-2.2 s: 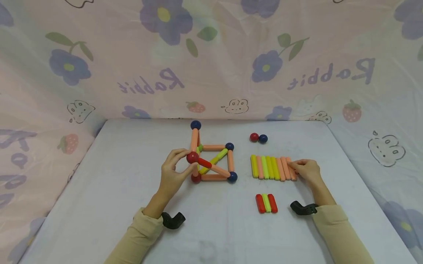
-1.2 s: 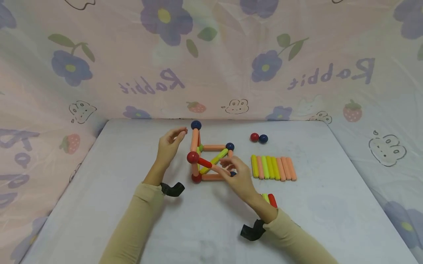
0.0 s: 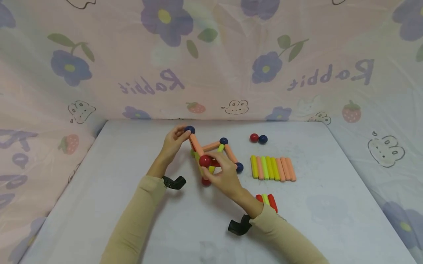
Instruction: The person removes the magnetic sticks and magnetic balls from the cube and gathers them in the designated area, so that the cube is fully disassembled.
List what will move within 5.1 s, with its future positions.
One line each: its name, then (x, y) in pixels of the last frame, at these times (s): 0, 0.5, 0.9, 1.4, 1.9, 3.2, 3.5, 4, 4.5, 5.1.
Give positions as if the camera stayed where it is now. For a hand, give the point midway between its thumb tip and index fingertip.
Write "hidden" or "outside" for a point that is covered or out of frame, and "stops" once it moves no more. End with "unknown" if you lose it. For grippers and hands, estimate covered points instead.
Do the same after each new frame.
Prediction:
red magnetic ball: (205, 161) (224, 157) (237, 156) (243, 152) (242, 153) (244, 152) (245, 152) (246, 152) (265, 142) (274, 137)
long pink magnetic stick: (197, 145) (204, 151) (215, 157) (221, 153) stops
short red magnetic stick: (214, 163) hidden hidden hidden hidden hidden hidden hidden (242, 150) (242, 150)
dark blue magnetic ball: (190, 131) (186, 143) (193, 157) (200, 152) stops
left hand: (190, 129) (191, 142) (203, 158) (208, 152) stops
right hand: (204, 162) (224, 158) (235, 155) (241, 152) (237, 152) (240, 151) (241, 151) (243, 150) (259, 141) (274, 138)

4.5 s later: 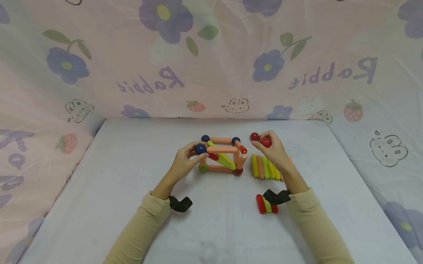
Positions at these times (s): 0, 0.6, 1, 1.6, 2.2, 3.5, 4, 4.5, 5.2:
red magnetic ball: (266, 142) (274, 137) (274, 137) (273, 138) hidden (273, 138) stops
long pink magnetic stick: (221, 150) (221, 150) (221, 150) (221, 150) (221, 150) (222, 148) (257, 148) (288, 157) (300, 167)
right hand: (260, 141) (274, 137) (274, 138) (276, 137) (252, 139) (212, 150) (248, 145) (283, 147) (299, 156)

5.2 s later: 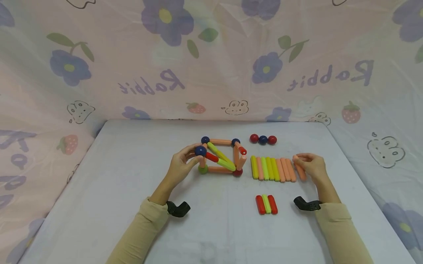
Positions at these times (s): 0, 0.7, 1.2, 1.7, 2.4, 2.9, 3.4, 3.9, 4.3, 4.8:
long pink magnetic stick: (241, 164) (241, 164) (241, 164) (241, 163) (241, 164) (241, 164) (244, 163) (247, 159) (263, 155) (290, 157)
left hand: (203, 152) (203, 152) (203, 151) (206, 160) (205, 173) stops
right hand: (298, 157) (297, 160) (268, 163) (244, 166) (240, 168) (240, 169) (241, 169) (243, 165) (261, 160) (291, 161)

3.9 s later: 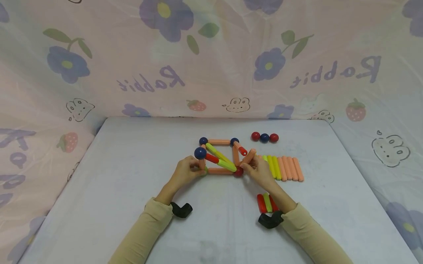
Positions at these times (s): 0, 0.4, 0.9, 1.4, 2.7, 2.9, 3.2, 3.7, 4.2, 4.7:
long pink magnetic stick: (248, 158) (265, 153) (292, 156) (304, 164) (304, 169) stops
short red magnetic stick: (243, 151) (243, 151) (243, 151) (243, 151) (243, 151) (243, 151) (243, 151) (246, 148) (257, 151) (269, 176)
right hand: (244, 164) (262, 159) (294, 160) (307, 168) (268, 163) (253, 159) (244, 153) (244, 148) (255, 152) (270, 178)

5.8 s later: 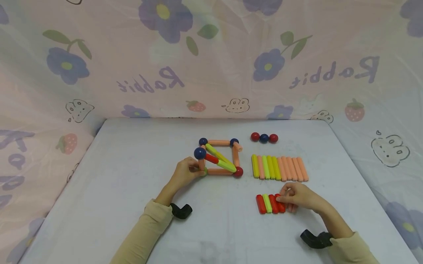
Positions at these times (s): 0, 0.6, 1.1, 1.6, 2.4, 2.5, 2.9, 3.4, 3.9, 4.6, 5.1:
long pink magnetic stick: (239, 147) (239, 147) (238, 147) (241, 146) (242, 146) (242, 146) (247, 146) (262, 144) (293, 154) (311, 169) (309, 171)
right hand: (281, 201) (260, 166) (242, 149) (241, 144) (239, 144) (239, 143) (242, 144) (260, 142) (290, 148) (313, 162) (311, 165)

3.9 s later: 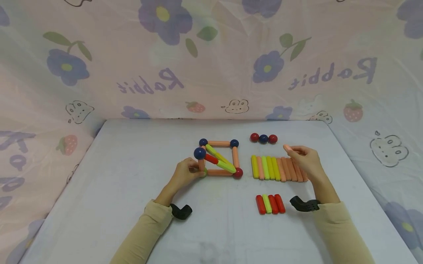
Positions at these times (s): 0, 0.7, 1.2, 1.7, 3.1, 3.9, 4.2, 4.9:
long pink magnetic stick: (292, 154) (311, 169) (308, 171) (308, 172) (308, 172) (308, 172) (308, 172) hidden
dark blue magnetic ball: (200, 153) (200, 153) (200, 153) (200, 153) (201, 156) (212, 142) (238, 138) (286, 136)
left hand: (205, 172) (205, 172) (205, 172) (205, 172) (207, 162) (210, 161) stops
right hand: (290, 148) (313, 163) (311, 165) (311, 163) (201, 158) (212, 144) (238, 138) (288, 135)

